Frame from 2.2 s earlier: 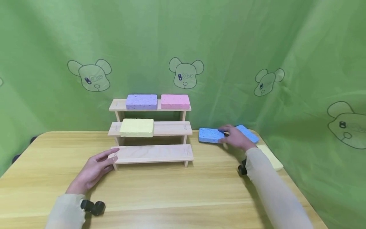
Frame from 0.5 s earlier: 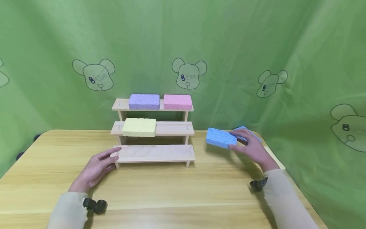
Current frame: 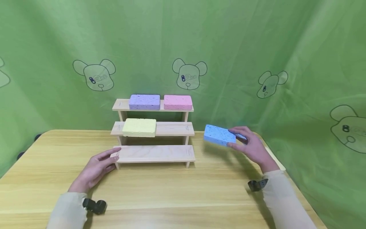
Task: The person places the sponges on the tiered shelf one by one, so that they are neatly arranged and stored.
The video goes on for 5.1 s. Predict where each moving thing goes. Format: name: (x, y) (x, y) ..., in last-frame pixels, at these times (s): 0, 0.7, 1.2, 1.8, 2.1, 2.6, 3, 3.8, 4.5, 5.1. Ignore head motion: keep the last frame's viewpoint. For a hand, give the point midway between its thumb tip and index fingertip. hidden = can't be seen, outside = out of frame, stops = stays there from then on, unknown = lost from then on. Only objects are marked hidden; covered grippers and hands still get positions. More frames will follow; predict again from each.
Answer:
blue sponge: (219, 135) (206, 131) (194, 130) (181, 127) (177, 127) stops
right hand: (237, 136) (223, 132) (212, 130) (199, 127) (195, 126) (195, 126) (207, 127) (232, 134) (262, 145) (287, 158)

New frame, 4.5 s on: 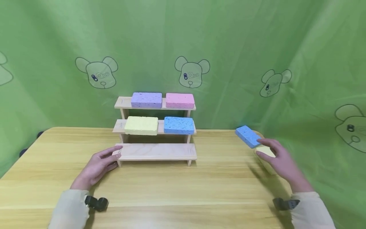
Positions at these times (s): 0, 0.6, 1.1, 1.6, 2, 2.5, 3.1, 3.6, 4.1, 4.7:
yellow sponge: (265, 153) (265, 153) (265, 153) (271, 161) (271, 162) (276, 166) (264, 164) (248, 160) (236, 156) (219, 154)
right hand: (264, 145) (289, 157) (289, 166) (285, 167) (285, 167) (291, 167) (281, 164) (264, 159) (253, 154) (238, 151)

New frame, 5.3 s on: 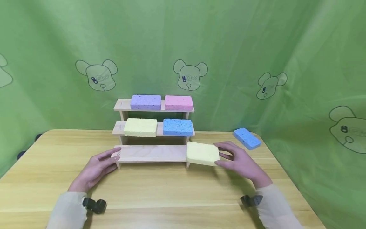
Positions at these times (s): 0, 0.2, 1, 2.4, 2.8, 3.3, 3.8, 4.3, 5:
yellow sponge: (203, 153) (199, 153) (184, 155) (159, 154) (152, 153) (141, 152) stops
right hand: (223, 153) (220, 152) (204, 154) (179, 152) (173, 151) (162, 149) (159, 149) (171, 149) (193, 149)

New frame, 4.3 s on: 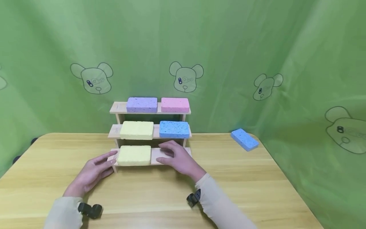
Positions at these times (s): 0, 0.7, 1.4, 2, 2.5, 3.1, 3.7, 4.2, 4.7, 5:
right hand: (167, 152) (189, 151) (213, 146) (229, 148) (244, 147) (252, 147) (258, 140) stops

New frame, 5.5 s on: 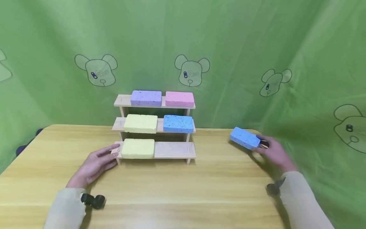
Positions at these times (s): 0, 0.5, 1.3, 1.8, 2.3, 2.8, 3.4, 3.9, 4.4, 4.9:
blue sponge: (245, 139) (239, 141) (230, 142) (221, 144) (211, 146) (203, 148) (191, 150) (182, 150) (177, 148) (177, 148)
right hand: (262, 141) (257, 143) (249, 144) (240, 146) (231, 147) (223, 149) (211, 150) (203, 149) (198, 147) (197, 147)

